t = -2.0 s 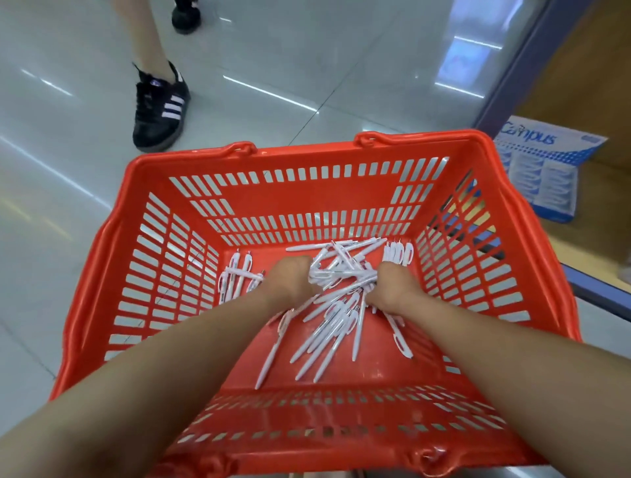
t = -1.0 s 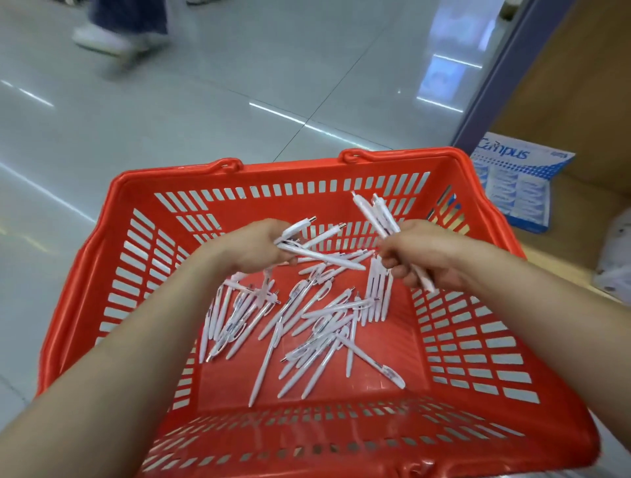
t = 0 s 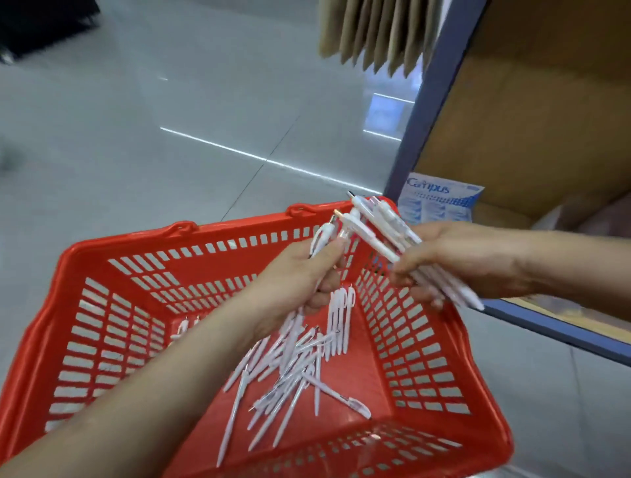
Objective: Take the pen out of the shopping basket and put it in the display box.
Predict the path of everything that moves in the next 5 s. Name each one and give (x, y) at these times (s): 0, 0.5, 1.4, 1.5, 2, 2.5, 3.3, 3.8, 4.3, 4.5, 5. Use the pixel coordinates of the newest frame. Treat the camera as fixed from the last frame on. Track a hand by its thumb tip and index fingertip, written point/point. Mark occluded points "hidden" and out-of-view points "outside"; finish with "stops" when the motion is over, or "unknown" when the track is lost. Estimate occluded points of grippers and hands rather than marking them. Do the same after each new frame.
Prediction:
clear plastic display box: (555, 254) (555, 254) (555, 254) (559, 260) (540, 271) (536, 279) (546, 280) (546, 280) (543, 285) (537, 286) (516, 282)
bunch of white pens: (406, 246) outside outside outside (619, 296) (579, 251) (594, 263) (566, 254) (576, 245) (574, 253) (569, 277)
small bunch of white pens: (320, 251) (578, 214) hidden hidden hidden hidden hidden hidden hidden hidden hidden
white pen: hidden hidden hidden hidden hidden hidden (555, 271) (517, 230) (491, 254) (486, 255) (473, 245)
left hand: (344, 240)/(343, 263) (606, 179)/(617, 168) (568, 256)/(584, 253) (564, 261)/(573, 251) (548, 281)/(533, 282) (527, 298)/(534, 281) (572, 248)/(559, 247) (522, 208)/(524, 205) (513, 239)/(507, 236) (502, 248)/(504, 241) (486, 229)/(491, 225)
right hand: (387, 269)/(390, 264) (615, 241)/(565, 238) (630, 310)/outside outside (586, 292)/(595, 298) (558, 274)/(564, 275) (570, 271)/(560, 269) (546, 264)/(545, 266) (568, 265)/(572, 270) (559, 271)/(565, 278) (553, 294)/(555, 283)

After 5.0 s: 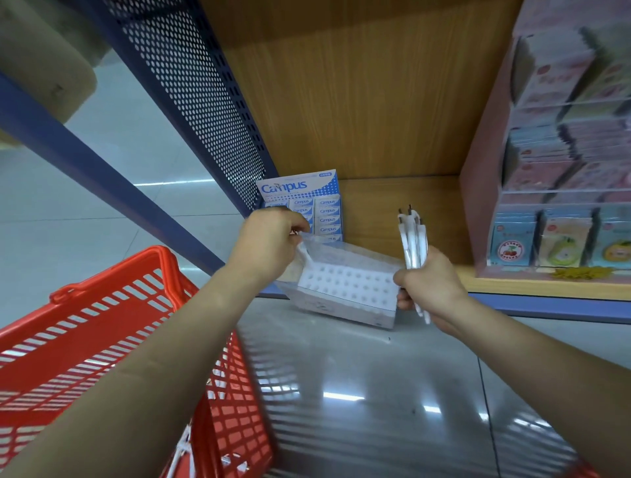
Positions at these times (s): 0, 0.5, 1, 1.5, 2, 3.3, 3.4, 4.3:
bunch of white pens: (414, 251) (402, 248) (380, 240) (398, 231) (399, 245) (426, 225) (421, 224) (386, 231)
white pen: hidden hidden (350, 241) (324, 232) (288, 251) hidden hidden hidden
white pen: hidden hidden hidden hidden hidden (397, 207) (389, 207) (351, 238)
left hand: (296, 234)/(305, 226) (298, 232)/(309, 225) (320, 212)/(323, 213) (290, 218)/(290, 211) (278, 231)/(281, 227) (287, 248)/(300, 230) (283, 246)/(300, 231) (343, 227)/(343, 225)
right hand: (401, 277)/(404, 262) (384, 267)/(395, 261) (364, 261)/(369, 266) (383, 249)/(387, 255) (389, 265)/(391, 268) (404, 238)/(400, 237) (394, 233)/(387, 229) (360, 255)/(369, 254)

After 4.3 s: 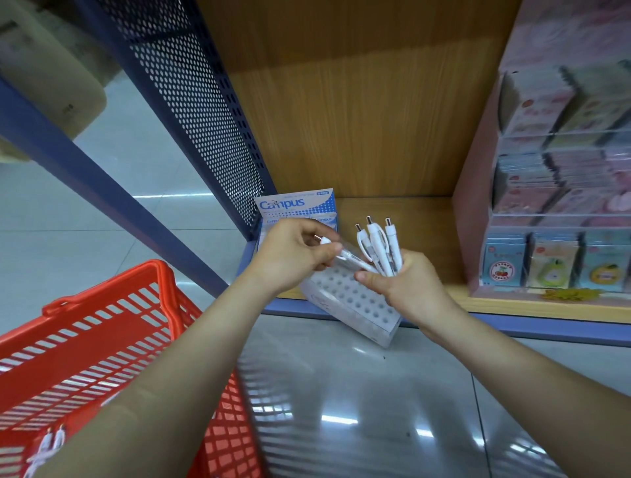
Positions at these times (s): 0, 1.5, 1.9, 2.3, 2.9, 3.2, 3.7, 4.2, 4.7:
clear plastic display box: (350, 299) (350, 299) (350, 299) (350, 299) (350, 299) (350, 299) (360, 290) (349, 295) (349, 297)
bunch of white pens: (382, 249) (381, 266) (378, 263) (380, 261) (388, 253) (393, 245) (406, 257) (387, 271) (386, 267)
white pen: (347, 255) (306, 263) (305, 264) (309, 266) hidden hidden hidden hidden hidden
white pen: hidden hidden hidden (355, 255) (342, 256) (332, 250) (314, 248) (306, 255) (303, 260)
left hand: (340, 245)/(340, 243) (298, 238)/(298, 239) (303, 242)/(297, 239) (311, 248)/(306, 242) (323, 236)/(326, 240) (292, 228)/(295, 222) (293, 216)/(299, 210) (297, 233)/(300, 222) (293, 246)/(298, 241)
right hand: (356, 273)/(365, 271) (364, 278)/(367, 279) (371, 281)/(369, 286) (363, 278)/(369, 275) (356, 263)/(361, 270) (372, 264)/(377, 268) (408, 278)/(407, 277) (382, 296)/(396, 294) (376, 286)/(388, 287)

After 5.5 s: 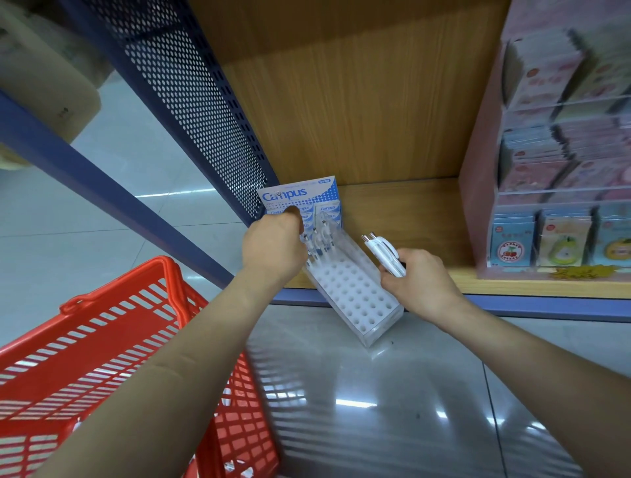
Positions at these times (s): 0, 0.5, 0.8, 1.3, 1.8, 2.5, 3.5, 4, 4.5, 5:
bunch of white pens: (385, 255) (375, 250) (383, 265) (392, 248) (398, 248) (394, 253) (405, 240) (391, 236) (411, 236) (391, 247)
white pen: hidden (356, 240) (343, 244) (341, 250) (320, 240) (330, 246) hidden hidden hidden hidden
white pen: hidden hidden hidden hidden hidden hidden (397, 239) (354, 235) (318, 244) (320, 244)
left hand: (299, 234)/(297, 224) (324, 222)/(322, 229) (329, 223)/(329, 220) (309, 227)/(310, 232) (310, 220)/(311, 216) (327, 231)/(326, 224) (337, 221)/(337, 211) (335, 216)/(340, 216) (312, 223)/(314, 219) (314, 223)/(313, 221)
right hand: (387, 271)/(387, 279) (357, 256)/(351, 256) (354, 252)/(346, 271) (361, 266)/(367, 261) (381, 267)/(378, 259) (381, 273)/(373, 262) (401, 254)/(411, 269) (372, 240)/(368, 248) (408, 222)/(395, 236) (397, 245)/(382, 253)

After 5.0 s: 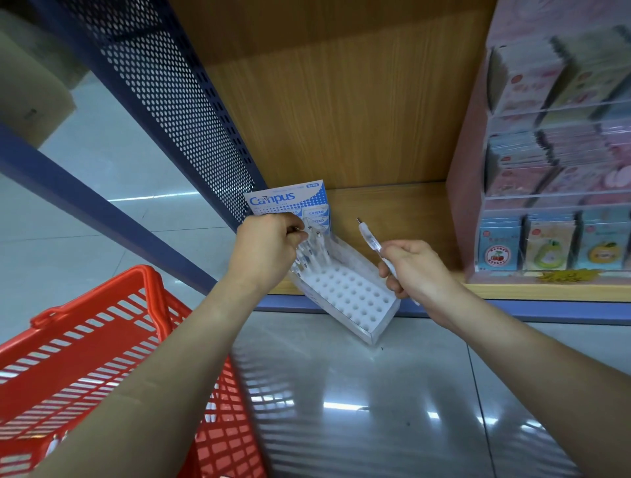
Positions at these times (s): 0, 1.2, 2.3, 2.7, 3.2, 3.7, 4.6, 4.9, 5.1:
clear plastic display box: (345, 284) (345, 284) (343, 285) (345, 284) (348, 284) (331, 290) stops
bunch of white pens: (380, 252) (350, 249) (304, 252) (308, 257) (307, 256) hidden hidden hidden hidden
left hand: (301, 228)/(300, 226) (312, 207)/(314, 228) (296, 235)/(294, 230) (301, 245)/(302, 247) (304, 246)/(301, 244) (282, 228)/(286, 231) (57, 431)/(65, 434) (111, 464)/(113, 442) (122, 454)/(114, 433)
right hand: (385, 251)/(370, 259) (361, 274)/(363, 256) (379, 272)/(371, 275) (381, 268)/(375, 269) (383, 269)/(378, 271) (373, 251)/(377, 241) (34, 470)/(43, 427) (136, 460)/(123, 415) (158, 465)/(144, 420)

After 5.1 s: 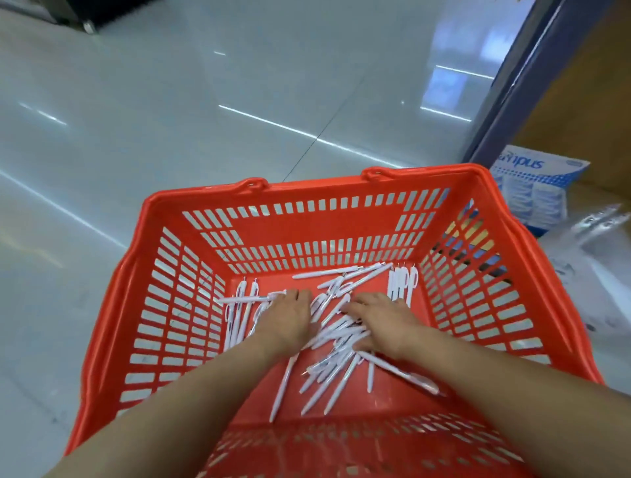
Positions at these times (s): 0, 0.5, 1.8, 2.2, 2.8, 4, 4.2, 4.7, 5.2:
bunch of white pens: (340, 333) (352, 330) (397, 223) (422, 190) outside outside outside outside outside
small bunch of white pens: (320, 306) (330, 309) (333, 230) (404, 230) hidden hidden hidden hidden hidden
white pen: hidden hidden hidden hidden (600, 225) (615, 226) (622, 225) (614, 230) (605, 234)
left hand: (319, 321)/(308, 300) (321, 325)/(312, 315) (342, 253)/(343, 246) (428, 257)/(431, 215) (615, 187)/(602, 148) (621, 207)/(611, 208) (627, 210)/(617, 210) (618, 217)/(609, 218) (601, 226)/(599, 226)
right hand: (354, 345)/(339, 302) (367, 336)/(368, 324) (375, 219)/(354, 230) (381, 193)/(387, 216) (620, 137)/outside outside outside outside outside

